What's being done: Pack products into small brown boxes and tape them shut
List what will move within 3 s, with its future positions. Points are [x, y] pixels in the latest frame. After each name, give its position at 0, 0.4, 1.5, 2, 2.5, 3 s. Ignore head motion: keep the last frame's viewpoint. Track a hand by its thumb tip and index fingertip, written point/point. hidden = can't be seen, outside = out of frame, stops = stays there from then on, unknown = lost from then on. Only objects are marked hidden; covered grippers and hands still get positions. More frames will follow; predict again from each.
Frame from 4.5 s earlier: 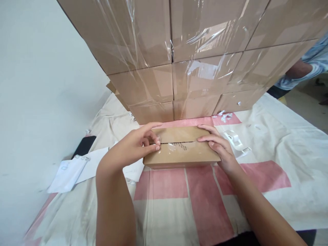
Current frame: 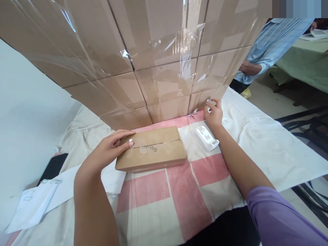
small brown cardboard box: [151, 148] [152, 148] [150, 151] [148, 155] stops
small white paper label: [210, 110] [212, 110] [181, 147] [182, 146] [181, 149] [181, 150]
left hand: [135, 141]/[136, 132] [135, 142]/[137, 133] [133, 139]/[131, 133] [131, 139]/[128, 134] stops
right hand: [205, 108]/[204, 104] [206, 105]/[205, 101] [181, 146]/[184, 146] [185, 146]/[184, 148] [184, 150]/[183, 151] [186, 152]/[184, 156]

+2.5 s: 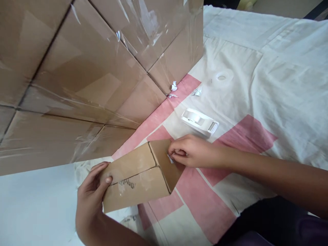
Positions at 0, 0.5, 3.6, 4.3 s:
small brown cardboard box: hidden hidden [37, 159] [49, 158]
green jar with lid: hidden hidden [31, 152] [65, 117]
right hand: [174, 156]/[173, 161] [177, 159]/[177, 166] [4, 180]/[18, 171] [48, 126]/[47, 109]

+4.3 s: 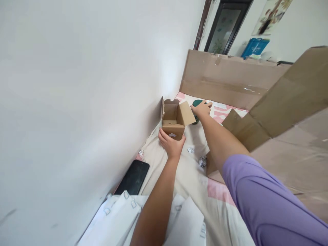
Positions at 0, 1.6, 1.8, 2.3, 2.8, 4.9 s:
green jar with lid: [197, 111] [188, 151] [188, 151] [188, 151] [188, 151] hidden
folded white paper sheets: [187, 222] [192, 228] [189, 224] [186, 224] [188, 244] [180, 239]
right hand: [192, 105]/[206, 102] outside/[167, 218] outside/[164, 245] [168, 245]/outside [185, 239]/[182, 242] unknown

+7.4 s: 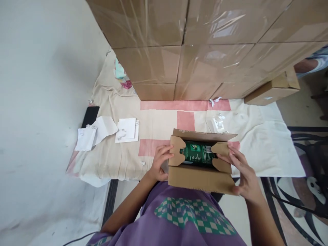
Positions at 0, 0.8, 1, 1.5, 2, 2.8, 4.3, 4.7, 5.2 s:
small brown cardboard box: [201, 163] [193, 146] [192, 144] [191, 139] [189, 136] [183, 128] stops
green jar with lid: [198, 154] hidden hidden hidden hidden [182, 125] stops
strip of clear tape: hidden hidden hidden hidden hidden hidden [226, 140] [230, 146] [217, 156]
left hand: [172, 177]/[174, 154] [176, 156]/[186, 148] [188, 160]/[191, 143] [187, 153]/[187, 137] [184, 149]/[185, 134] [229, 150]/[229, 131] [221, 137]/[223, 123] [224, 142]/[226, 125] [220, 160]/[219, 160]
right hand: [236, 187]/[231, 152] [218, 147]/[208, 145] [220, 148]/[210, 144] [220, 141]/[214, 138] [231, 126]/[225, 130] [226, 130]/[224, 132] [228, 138]/[230, 147] [236, 146]/[233, 151] [216, 155]/[213, 155]

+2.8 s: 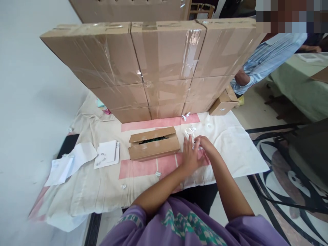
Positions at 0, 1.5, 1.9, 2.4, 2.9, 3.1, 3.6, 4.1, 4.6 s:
strip of clear tape: hidden [196, 148] [199, 152] [185, 163] [152, 162] [154, 161] [120, 163] [133, 150] [143, 143]
left hand: [201, 156]/[197, 139] [195, 146]/[192, 133] [196, 149]/[194, 134] [184, 165]/[184, 165] [151, 162]/[150, 158] [157, 164]/[156, 155] [119, 162]/[122, 165] [132, 149]/[134, 152] [145, 146]/[143, 140]
right hand: [196, 138]/[194, 140] [197, 146]/[201, 153] [202, 151]/[203, 156] [185, 162]/[185, 163] [166, 159]/[167, 160] [157, 163]/[158, 165] [154, 162]/[152, 146] [158, 142]/[155, 131] [158, 141]/[155, 131]

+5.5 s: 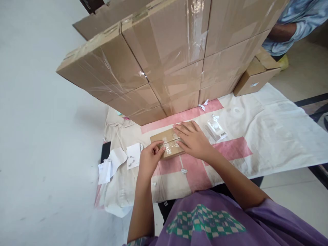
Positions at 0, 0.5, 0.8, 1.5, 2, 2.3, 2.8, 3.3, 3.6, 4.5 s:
crumpled white paper scrap: [155, 183] [155, 183] [155, 183] [155, 183] hidden hidden hidden [154, 183] [171, 177] hidden
crumpled white paper scrap: [183, 171] [183, 171] [183, 171] [183, 171] [183, 171] [183, 171] [183, 171] [183, 171] [173, 177] hidden
left hand: [165, 147]/[164, 143] [161, 140]/[157, 134] [165, 149]/[158, 132] [162, 143]/[159, 133] [165, 152]/[167, 145] [166, 156]/[168, 148] [164, 155]/[165, 148] [155, 184]/[154, 184] [173, 178]/[172, 173] unknown
right hand: [178, 140]/[173, 130] [178, 140]/[173, 130] [178, 141]/[172, 130] [178, 141]/[172, 130] [178, 140]/[174, 131] [183, 136]/[179, 129] [192, 168]/[189, 168] [189, 167]/[185, 165] [180, 171]/[179, 172] [174, 181]/[169, 179]

